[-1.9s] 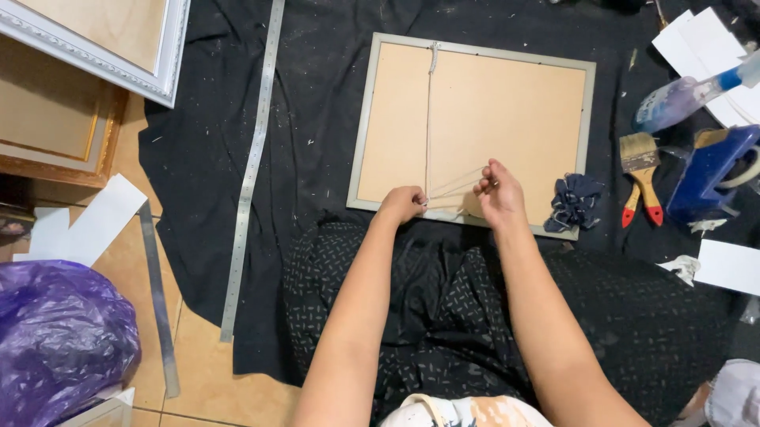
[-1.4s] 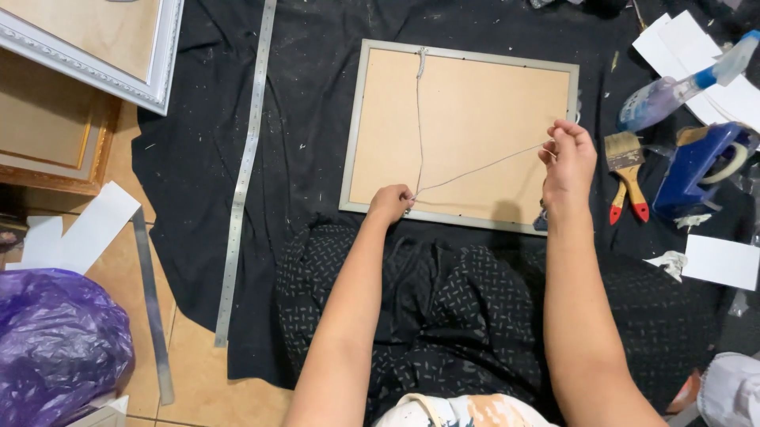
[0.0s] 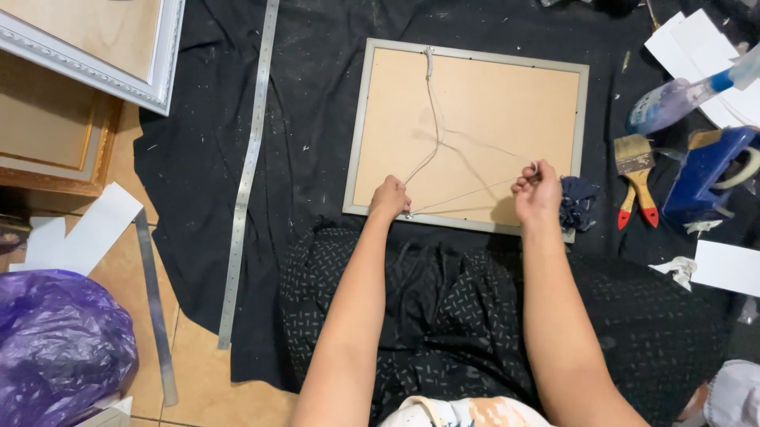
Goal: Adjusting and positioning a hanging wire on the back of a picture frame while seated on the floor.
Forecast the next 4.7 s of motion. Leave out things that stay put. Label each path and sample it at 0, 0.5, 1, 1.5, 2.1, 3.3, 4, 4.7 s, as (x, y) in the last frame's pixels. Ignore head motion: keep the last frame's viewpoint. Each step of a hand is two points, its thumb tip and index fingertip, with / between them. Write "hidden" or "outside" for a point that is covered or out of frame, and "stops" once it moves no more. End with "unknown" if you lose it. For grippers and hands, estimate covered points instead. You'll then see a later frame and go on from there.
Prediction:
crumpled navy rag: (577, 203) (577, 203) (577, 203) (577, 203) (577, 203) (577, 203) (648, 198) (620, 205)
left hand: (399, 188)/(403, 191) (406, 191)/(394, 178) (424, 186)/(423, 184) (603, 318)/(636, 261) (589, 333)/(611, 276) (457, 188)/(466, 164) (356, 182)/(337, 176) (365, 177)/(354, 190)
right hand: (545, 158)/(536, 164) (502, 182)/(506, 152) (511, 190)/(516, 178) (497, 175)/(502, 170) (494, 171)/(500, 169) (488, 170)/(492, 168) (600, 187)/(605, 172) (585, 196)/(604, 204)

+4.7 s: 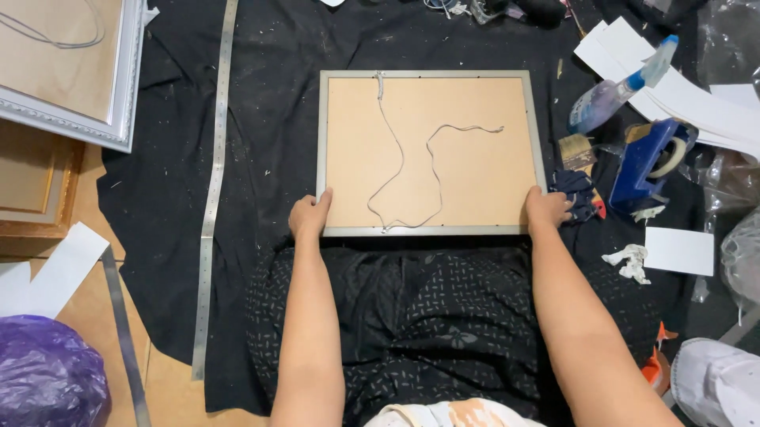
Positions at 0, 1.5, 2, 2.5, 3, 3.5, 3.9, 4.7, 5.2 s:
gray picture frame with tan backing: (430, 152) (355, 128) (404, 139) (430, 151) (424, 157) (420, 152) (375, 131) (358, 149) (391, 141)
left hand: (329, 191)/(321, 205) (302, 188)/(293, 192) (388, 217)/(382, 221) (434, 256)/(424, 257) (360, 107)/(339, 93) (353, 111)/(338, 118) (286, 150)/(280, 158) (309, 175)/(297, 178) (387, 179)/(376, 182)
right hand: (537, 190)/(555, 196) (466, 139)/(485, 132) (450, 176)/(476, 191) (486, 196)/(514, 200) (484, 201)/(511, 204) (486, 206)/(510, 205) (458, 152)/(473, 139) (445, 123)/(454, 112) (489, 184)/(520, 184)

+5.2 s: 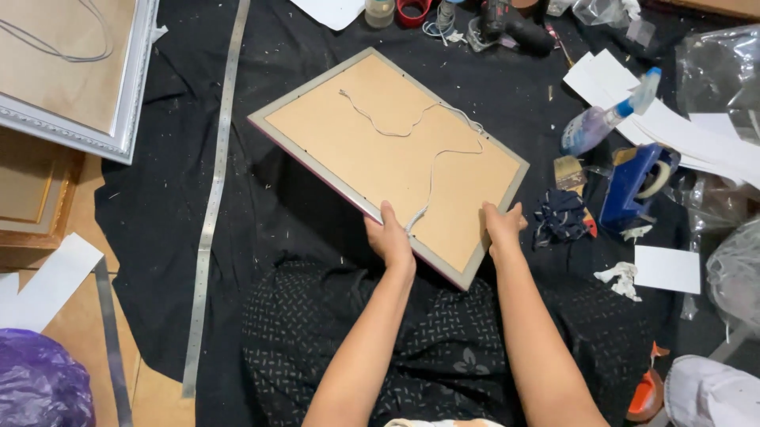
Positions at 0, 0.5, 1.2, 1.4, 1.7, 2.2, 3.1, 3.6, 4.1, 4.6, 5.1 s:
gray picture frame with tan backing: (392, 161) (423, 167) (391, 161) (389, 151) (401, 149) (395, 152) stops
gray hanging wire: (463, 152) (463, 152) (463, 152) (463, 152) (446, 120) (437, 125) stops
left hand: (387, 201)/(377, 203) (390, 208)/(377, 211) (338, 218)/(331, 222) (342, 214)/(335, 219) (360, 215)/(341, 224) (414, 216)/(421, 211) (430, 234)/(426, 232) (424, 234)/(424, 226) (428, 228)/(424, 228) stops
right hand: (489, 203)/(519, 203) (508, 201)/(536, 205) (478, 184)/(502, 171) (465, 196)/(484, 179) (444, 219)/(444, 215) (444, 231)/(438, 221) (431, 234)/(434, 231) stops

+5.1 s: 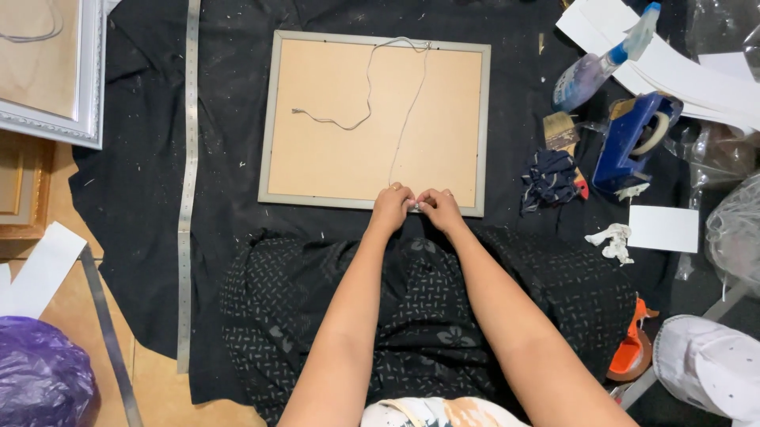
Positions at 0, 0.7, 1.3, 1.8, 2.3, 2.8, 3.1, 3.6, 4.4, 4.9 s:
left hand: (414, 203)/(412, 203) (419, 210)/(412, 206) (416, 204)/(409, 205) (416, 206)/(410, 204) (416, 206)/(413, 204) (411, 204)/(405, 206) (408, 205)/(406, 200) (433, 193)/(433, 169) (567, 255)/(602, 247) (648, 274)/(682, 276)
right hand: (420, 205)/(419, 202) (419, 206)/(418, 202) (421, 208)/(418, 204) (417, 207)/(414, 200) (418, 207)/(418, 204) (414, 210)/(415, 205) (415, 211)/(416, 204) (422, 208)/(422, 196) (419, 223)/(427, 209) (419, 214)/(424, 202)

